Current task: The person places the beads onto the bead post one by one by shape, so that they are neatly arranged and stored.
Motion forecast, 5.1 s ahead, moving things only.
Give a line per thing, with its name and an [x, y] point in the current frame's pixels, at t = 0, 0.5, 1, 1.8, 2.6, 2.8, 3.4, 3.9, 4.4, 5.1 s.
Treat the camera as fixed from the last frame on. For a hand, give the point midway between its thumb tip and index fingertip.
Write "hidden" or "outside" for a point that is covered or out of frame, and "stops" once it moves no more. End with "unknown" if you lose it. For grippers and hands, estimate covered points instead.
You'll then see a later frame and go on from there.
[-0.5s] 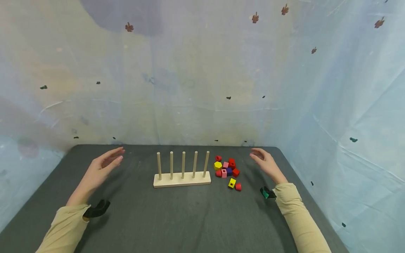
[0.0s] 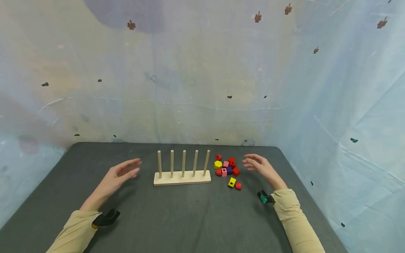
yellow hexagonal bead: [232, 183] [232, 183] [232, 183] [230, 180] [229, 156] [225, 145] [196, 130] [170, 137] [161, 142] [160, 147]
left hand: [135, 166] [148, 175] [157, 178] stops
right hand: [243, 158] [231, 172] [228, 182] [226, 180] [227, 153] [223, 143] [194, 129] [168, 135] [157, 141] [155, 145]

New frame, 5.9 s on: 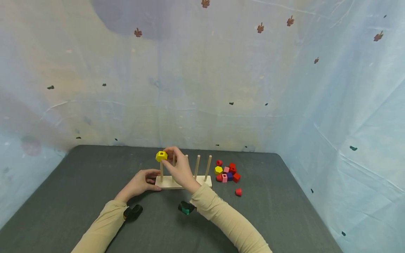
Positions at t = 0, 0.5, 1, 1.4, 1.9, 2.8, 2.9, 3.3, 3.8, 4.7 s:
yellow hexagonal bead: [161, 157] [162, 164] [162, 175] [162, 178] stops
right hand: [159, 157] [160, 164] [161, 175] [161, 178] [162, 179] [186, 179] [192, 178] [214, 170] [234, 159] [230, 168]

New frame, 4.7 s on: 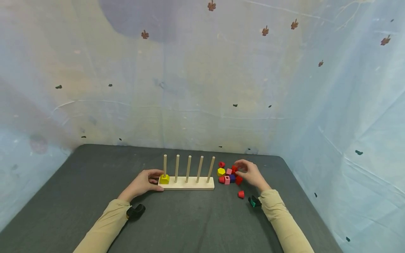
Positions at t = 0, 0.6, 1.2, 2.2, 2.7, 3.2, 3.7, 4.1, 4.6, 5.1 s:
red hexagonal bead: [235, 171] [235, 171] [235, 172] [224, 145] [195, 140] [173, 147] [165, 152] [165, 155] [165, 160] [165, 165]
right hand: [233, 169] [233, 172] [233, 172] [223, 146] [193, 139] [170, 146] [161, 152] [162, 155] [163, 160] [164, 164]

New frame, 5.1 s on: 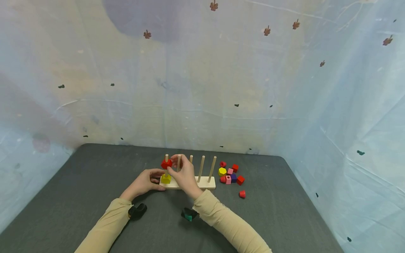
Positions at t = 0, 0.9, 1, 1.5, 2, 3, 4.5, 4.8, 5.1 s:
red hexagonal bead: [166, 164] [166, 173] stops
right hand: [166, 164] [165, 171] [166, 171] [171, 173] [181, 177] [225, 155] [219, 170] stops

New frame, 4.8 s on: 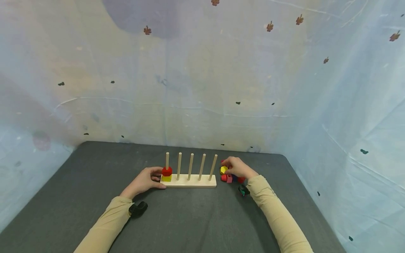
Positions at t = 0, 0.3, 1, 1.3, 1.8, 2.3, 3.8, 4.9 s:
yellow hexagonal bead: [224, 169] [224, 170] [224, 169] [224, 162] [220, 145] [201, 137] [167, 151] [167, 161]
right hand: [220, 170] [220, 171] [221, 169] [221, 163] [217, 145] [199, 138] [162, 151] [166, 159]

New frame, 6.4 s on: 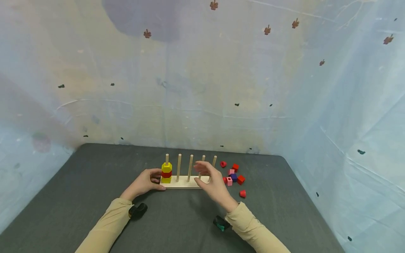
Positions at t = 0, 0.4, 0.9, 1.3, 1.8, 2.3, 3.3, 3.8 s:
small red rounded bead: [243, 193] [243, 193] [243, 193] [243, 193] [243, 193] [242, 191] [226, 151] [206, 142]
right hand: [192, 172] [219, 167] [233, 181] [238, 190] [238, 194] [238, 193] [222, 154] [202, 144]

